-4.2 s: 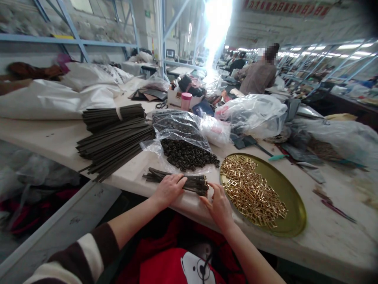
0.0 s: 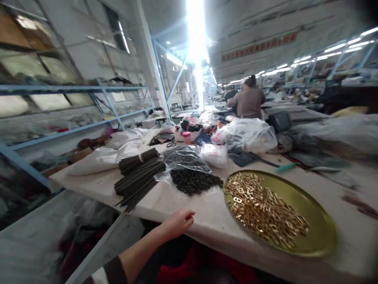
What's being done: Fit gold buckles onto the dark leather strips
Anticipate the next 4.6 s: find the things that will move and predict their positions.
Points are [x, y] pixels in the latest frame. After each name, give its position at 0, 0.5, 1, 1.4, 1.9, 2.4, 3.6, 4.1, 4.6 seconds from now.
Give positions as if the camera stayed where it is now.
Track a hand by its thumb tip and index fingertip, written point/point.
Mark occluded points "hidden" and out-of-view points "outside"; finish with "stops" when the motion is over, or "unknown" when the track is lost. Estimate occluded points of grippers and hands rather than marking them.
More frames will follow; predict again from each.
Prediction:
dark leather strip: hidden hidden hidden [189, 201] [195, 202] [197, 197] [192, 192] [191, 191] [192, 199]
small black keeper loop: hidden hidden hidden hidden hidden hidden hidden [200, 183] [198, 194]
left hand: [192, 219]/[196, 214] [147, 183]/[149, 185] [150, 174]/[152, 175] [181, 209]/[187, 207] [193, 203]/[198, 205] [197, 197]/[200, 196] [190, 195]/[191, 197] [189, 194]/[190, 198] [190, 203]/[189, 206]

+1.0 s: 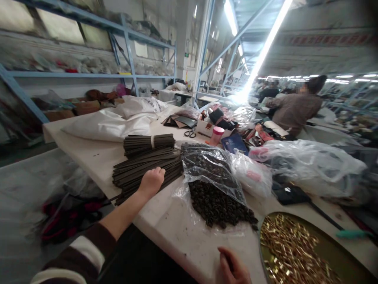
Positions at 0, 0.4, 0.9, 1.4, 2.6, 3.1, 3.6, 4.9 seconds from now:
dark leather strip: hidden [226, 266] [228, 259] [231, 248] [224, 237] [223, 237] [231, 262] [245, 260]
small black keeper loop: hidden hidden hidden hidden hidden [235, 220] [243, 257] hidden
left hand: [162, 175]/[163, 175] [211, 279]/[220, 273] [230, 266]/[234, 268] [234, 253]/[236, 248] [223, 245]/[221, 245] [223, 244]/[220, 246] [226, 268]/[222, 272] [244, 268]/[240, 279]

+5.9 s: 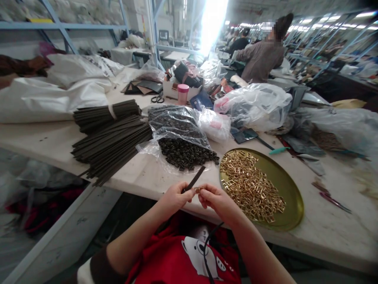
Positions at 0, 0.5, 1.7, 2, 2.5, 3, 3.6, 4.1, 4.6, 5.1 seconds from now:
dark leather strip: [190, 185] [188, 184] [196, 190] [195, 189] [193, 191] [194, 191] [193, 189] [194, 190] [197, 191] [197, 194]
gold buckle: [197, 190] [192, 189] [193, 194] [190, 194] [190, 195] [193, 192] [191, 190] [191, 191] [192, 192] [193, 196]
left hand: [196, 191]/[192, 197] [192, 188]/[192, 192] [193, 197]/[192, 199] [190, 194]/[189, 199] [189, 196]/[189, 197] [192, 195]/[191, 201] [189, 191]/[188, 196] [189, 195]/[194, 194] [189, 199]/[193, 195] [190, 204]/[193, 202]
right hand: [199, 190]/[198, 195] [195, 188]/[194, 189] [194, 195]/[192, 194] [192, 193]/[192, 194] [190, 194]/[190, 192] [193, 194]/[194, 191] [193, 190]/[193, 190] [191, 191]/[192, 189] [192, 191]/[189, 191] [191, 197]/[189, 195]

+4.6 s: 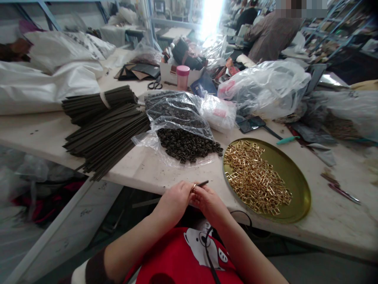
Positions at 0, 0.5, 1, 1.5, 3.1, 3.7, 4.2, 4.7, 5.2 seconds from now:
dark leather strip: [199, 185] [199, 188] [198, 189] [186, 203] [197, 193] [198, 187] [198, 188] [196, 186] [194, 187]
gold buckle: [194, 187] [195, 191] [193, 193] [193, 195] [195, 195] [194, 190] [195, 191] [192, 187] [192, 189]
left hand: [191, 194]/[195, 189] [192, 199]/[195, 197] [190, 198]/[195, 201] [194, 192]/[196, 193] [196, 194]/[193, 198] [196, 191]/[194, 196] [193, 194]/[191, 197] stops
right hand: [194, 187]/[191, 186] [193, 192]/[191, 189] [194, 192]/[191, 192] [195, 193]/[190, 191] [195, 195]/[191, 189] [196, 189]/[195, 188] [199, 188]/[198, 194] [194, 187]/[194, 190] [194, 190]/[194, 191]

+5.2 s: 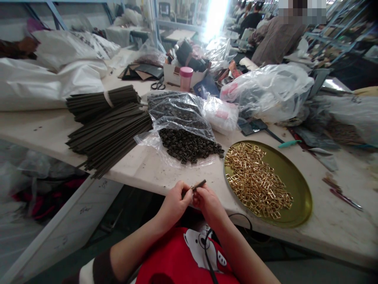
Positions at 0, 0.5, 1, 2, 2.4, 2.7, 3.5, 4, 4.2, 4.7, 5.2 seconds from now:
dark leather strip: [195, 187] [197, 187] [193, 184] [193, 187] [194, 186] [192, 185] [197, 187] [196, 191] [195, 190] [196, 191] [191, 197]
left hand: [191, 190]/[192, 194] [192, 192]/[192, 197] [189, 187]/[189, 192] [187, 188]/[187, 193] [188, 191]/[188, 195] [189, 190]/[189, 193] [197, 192]/[195, 195] [193, 195]/[190, 199] [192, 194]/[188, 199] [194, 196]/[188, 199] [197, 203]/[195, 199]
right hand: [195, 190]/[195, 191] [198, 189]/[198, 192] [193, 187]/[193, 188] [197, 198]/[197, 203] [196, 190]/[193, 193] [193, 185]/[192, 191] [194, 189]/[195, 190] [193, 193]/[191, 191] [193, 193]/[189, 191] [193, 194]/[190, 192] [197, 193]/[197, 191]

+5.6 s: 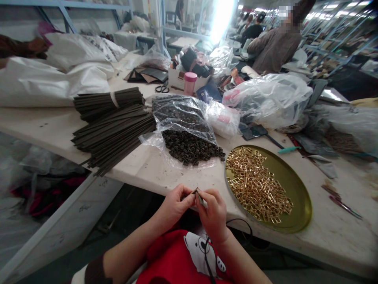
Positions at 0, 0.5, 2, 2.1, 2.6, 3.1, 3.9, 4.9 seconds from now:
gold buckle: [196, 191] [192, 187] [194, 195] [194, 195] [195, 196] [199, 199] [198, 192] [196, 193]
left hand: [197, 194]/[194, 198] [191, 188]/[188, 194] [188, 199]/[192, 200] [189, 199]/[193, 200] [192, 200]/[193, 203] [195, 203]/[196, 206] [198, 199]/[194, 200] [192, 192]/[189, 191]
right hand: [198, 199]/[196, 194] [198, 199]/[191, 193] [196, 202]/[196, 205] [196, 201]/[196, 201] [197, 201]/[194, 193] [193, 205]/[202, 201] [201, 200]/[200, 193] [194, 195]/[192, 194]

